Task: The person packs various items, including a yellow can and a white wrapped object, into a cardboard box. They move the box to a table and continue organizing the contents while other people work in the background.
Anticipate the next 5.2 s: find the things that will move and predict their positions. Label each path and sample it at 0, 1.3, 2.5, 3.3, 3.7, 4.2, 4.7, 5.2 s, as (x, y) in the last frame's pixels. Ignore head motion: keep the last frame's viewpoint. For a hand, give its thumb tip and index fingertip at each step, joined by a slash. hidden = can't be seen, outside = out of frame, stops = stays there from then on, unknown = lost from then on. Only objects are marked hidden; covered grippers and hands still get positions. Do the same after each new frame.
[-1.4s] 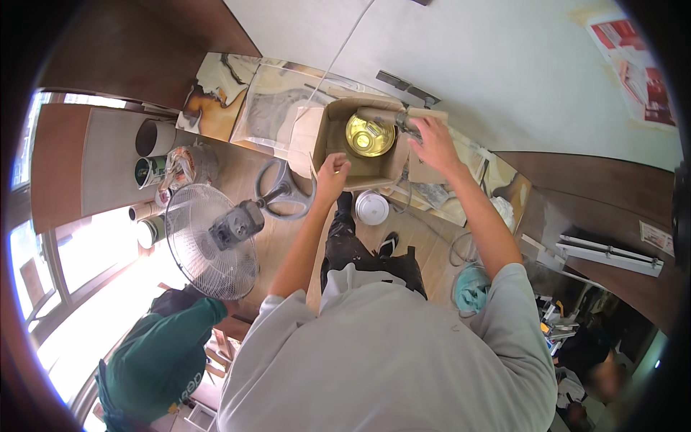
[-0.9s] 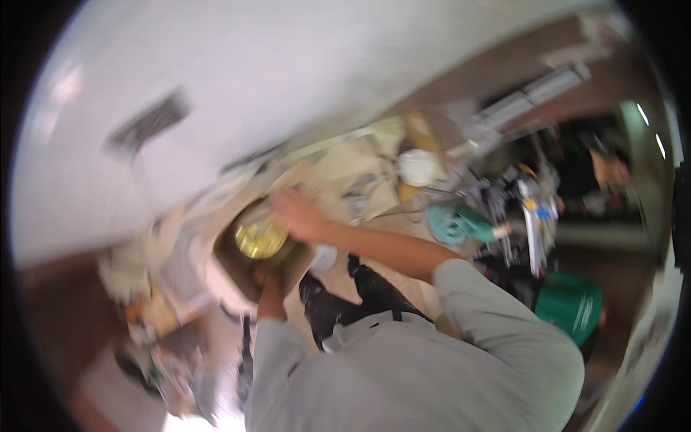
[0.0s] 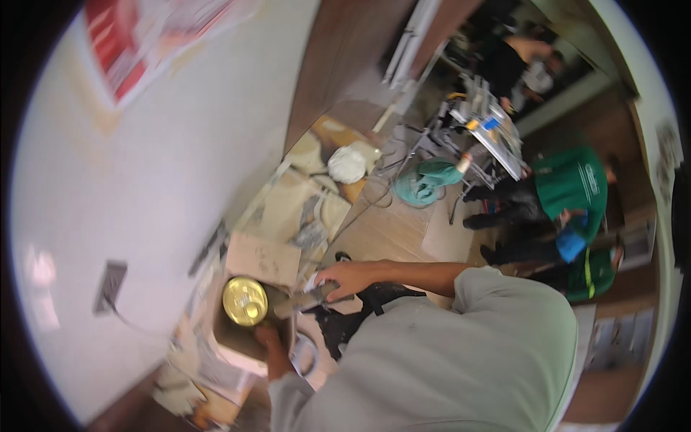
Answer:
rolled grey-brown sheet: (304, 299) (265, 309) (244, 298) (270, 375) (382, 375) (407, 357) (429, 343) (415, 349)
white wrapped bundle: (347, 164) (347, 164) (347, 164) (347, 164) (346, 165) (339, 165) (334, 167) (306, 184)
left hand: (271, 319)/(265, 323) (259, 319)/(248, 318) (238, 330)/(236, 329) (266, 363)/(260, 370) (399, 364)/(388, 382) (414, 347)/(406, 360) (434, 329)/(431, 345) (420, 339)/(420, 349)
right hand: (333, 300)/(320, 285) (292, 300)/(275, 288) (260, 284)/(254, 276) (368, 185)/(369, 195) (350, 169)/(353, 172) (338, 172)/(346, 164) (337, 166)/(334, 170) (315, 171)/(304, 175)

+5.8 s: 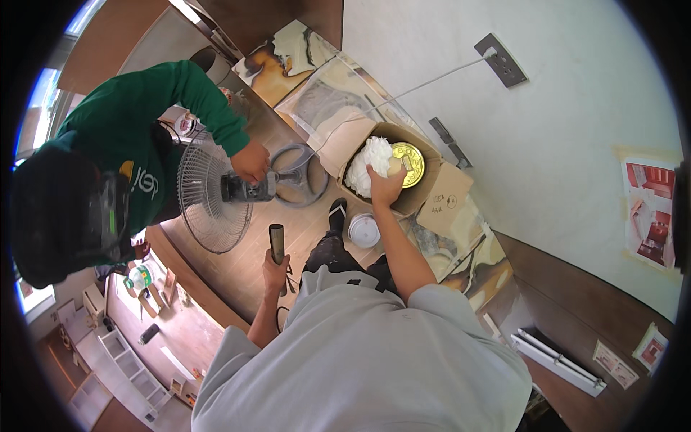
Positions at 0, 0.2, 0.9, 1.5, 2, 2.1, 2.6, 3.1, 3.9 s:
rolled grey-brown sheet: (278, 251) (272, 261) (337, 214) (337, 173) (306, 200) (306, 199) (329, 160) (374, 155) (411, 147)
white wrapped bundle: (369, 165) (365, 152) (378, 153) (378, 153) (365, 160) (373, 151) (368, 137) (380, 151) (380, 151)
roll of masking tape: (395, 166) (386, 154) (405, 162) stops
left hand: (288, 257)/(279, 256) (282, 264)/(273, 263) (337, 224)/(335, 209) (347, 170)/(349, 170) (314, 201)/(314, 197) (314, 200)/(314, 195) (340, 157)/(334, 155) (385, 156)/(381, 154) (347, 166)/(337, 154)
right hand: (370, 168)/(401, 166) (366, 151)/(393, 155) (400, 156)/(420, 156) (383, 177)/(394, 161) (354, 166)/(363, 169) (359, 164)/(371, 162) (346, 149)/(367, 148) (386, 173)/(378, 165) (426, 169)/(430, 148)

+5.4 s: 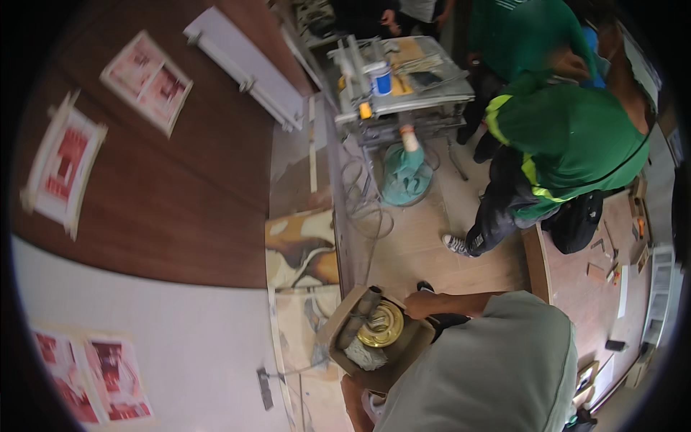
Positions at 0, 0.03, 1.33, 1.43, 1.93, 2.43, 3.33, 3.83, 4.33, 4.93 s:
open cardboard box: (378, 338) (384, 330) (453, 201) (451, 195) (446, 182) (465, 175) (488, 149) (497, 144) (508, 147) (519, 133)
large yellow-gold can: (380, 324) (387, 316) (452, 207) (450, 202) (453, 186) (469, 182) (494, 154) (499, 150) (509, 150) (522, 134)
rolled grey-brown sheet: (357, 316) (365, 308) (462, 185) (459, 179) (458, 165) (474, 158) (510, 145) (508, 136) (516, 136) (528, 120)
white wrapped bundle: (365, 354) (370, 347) (420, 213) (419, 209) (420, 186) (436, 180) (467, 150) (467, 150) (478, 156) (493, 145)
roll of masking tape: (378, 321) (385, 312) (459, 202) (457, 197) (457, 183) (474, 178) (500, 153) (505, 146) (515, 145) (527, 128)
left hand: (358, 370)/(356, 377) (361, 362)/(358, 370) (416, 191)/(410, 194) (412, 187)/(407, 190) (412, 165)/(402, 168) (425, 159)/(414, 159) (466, 127)/(462, 129) (470, 129)/(466, 131) (480, 128)/(476, 131) (493, 119)/(491, 122)
right hand: (406, 312)/(412, 309) (415, 307)/(421, 304) (479, 231)/(487, 243) (476, 226)/(484, 237) (473, 215)/(478, 224) (489, 204)/(489, 211) (503, 187)/(506, 199) (515, 169)/(520, 182) (528, 174)/(530, 181) (542, 155)/(546, 162)

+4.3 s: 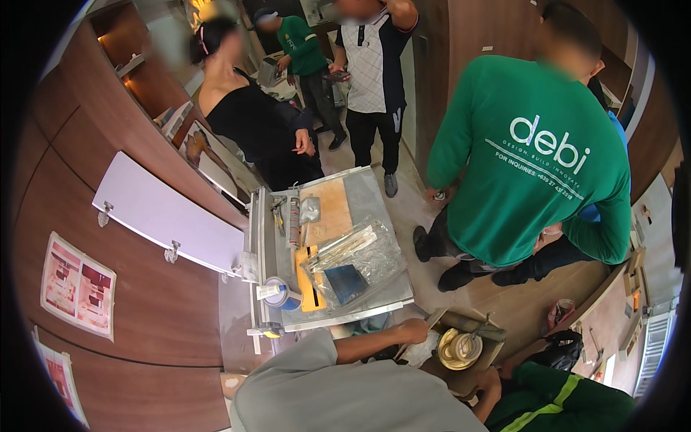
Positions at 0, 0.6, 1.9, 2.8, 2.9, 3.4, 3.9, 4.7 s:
open cardboard box: (456, 351) (472, 342) (474, 307) (471, 287) (472, 288) (470, 283) (476, 260) (442, 208)
large yellow-gold can: (459, 349) (476, 340) (477, 298) (473, 284) (472, 285) (469, 276) (478, 257) (442, 204)
rolled grey-brown sheet: (473, 327) (491, 315) (465, 281) (458, 268) (455, 270) (447, 262) (468, 234) (427, 182)
white wrapped bundle: (421, 349) (438, 340) (451, 319) (457, 317) (459, 319) (464, 313) (460, 289) (425, 233)
roll of masking tape: (466, 347) (484, 337) (477, 295) (475, 279) (473, 278) (468, 269) (481, 249) (443, 195)
left hand: (420, 335)/(418, 333) (439, 325)/(438, 323) (440, 314)/(433, 320) (444, 314)/(443, 316) (445, 316)/(443, 320) (448, 310)/(446, 314) (448, 275)/(446, 277) (413, 219)/(410, 224)
right hand: (476, 374)/(481, 374) (496, 367)/(501, 368) (505, 302)/(512, 304) (505, 273)/(507, 263) (503, 271)/(505, 260) (494, 256)/(498, 249) (505, 253)/(509, 253) (472, 195)/(479, 196)

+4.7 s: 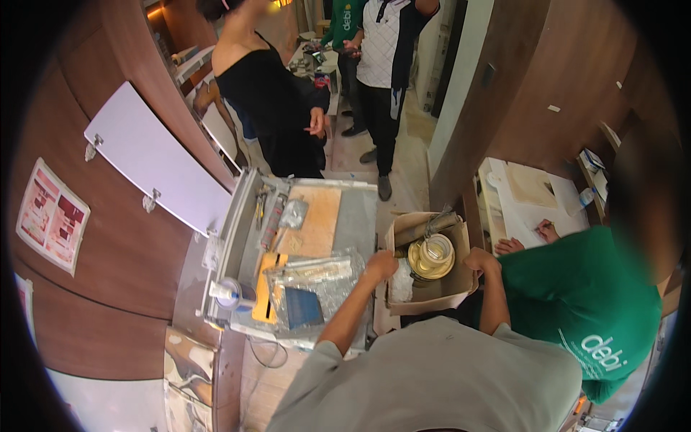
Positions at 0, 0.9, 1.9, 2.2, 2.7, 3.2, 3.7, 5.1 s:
open cardboard box: (429, 262) (429, 174) (431, 119) (433, 108) (417, 81) (415, 63) (416, 46) (385, 32)
large yellow-gold can: (431, 258) (431, 167) (434, 114) (434, 104) (417, 77) (415, 60) (417, 43) (384, 30)
rolled grey-brown sheet: (425, 229) (423, 140) (429, 92) (429, 84) (407, 61) (406, 46) (410, 32) (376, 23)
white wrapped bundle: (401, 281) (405, 215) (413, 154) (414, 144) (411, 119) (408, 95) (410, 72) (388, 52)
roll of masking tape: (436, 249) (435, 161) (437, 110) (436, 100) (417, 74) (415, 58) (418, 41) (384, 29)
left hand: (394, 262)/(390, 264) (402, 177)/(394, 184) (411, 120)/(405, 126) (413, 112)/(407, 117) (402, 86)/(397, 93) (400, 66)/(396, 71) (401, 47)/(399, 51) (379, 36)/(379, 39)
right hand: (466, 262)/(472, 265) (456, 174)/(463, 181) (455, 123)/(461, 129) (456, 112)/(457, 117) (435, 80)/(435, 82) (431, 64)/(435, 67) (432, 47)/(436, 50) (394, 30)/(398, 30)

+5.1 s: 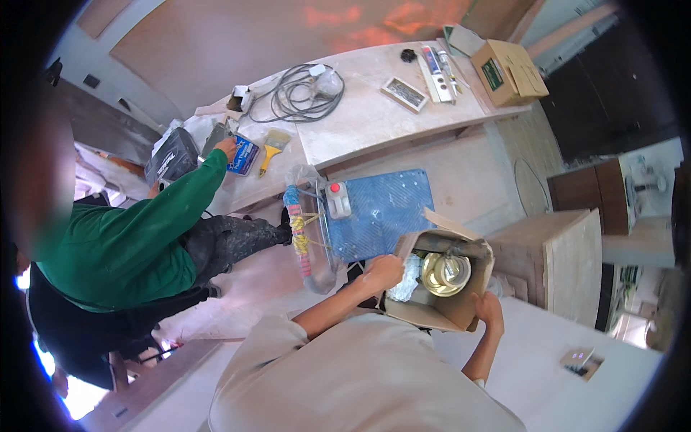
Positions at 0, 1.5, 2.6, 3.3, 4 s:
open cardboard box: (439, 279) (379, 108) stops
large yellow-gold can: (445, 273) (380, 100) stops
rolled grey-brown sheet: (453, 247) (360, 84) stops
white wrapped bundle: (406, 279) (364, 130) stops
roll of masking tape: (453, 270) (382, 88) stops
left hand: (401, 270)/(393, 271) (341, 116)/(339, 122) (345, 346)/(349, 348) (288, 367)/(293, 364) (310, 370)/(315, 370)
right hand: (474, 295)/(483, 300) (407, 88)/(414, 88) (429, 248)/(429, 251) (382, 280)/(384, 276) (350, 298)/(357, 296)

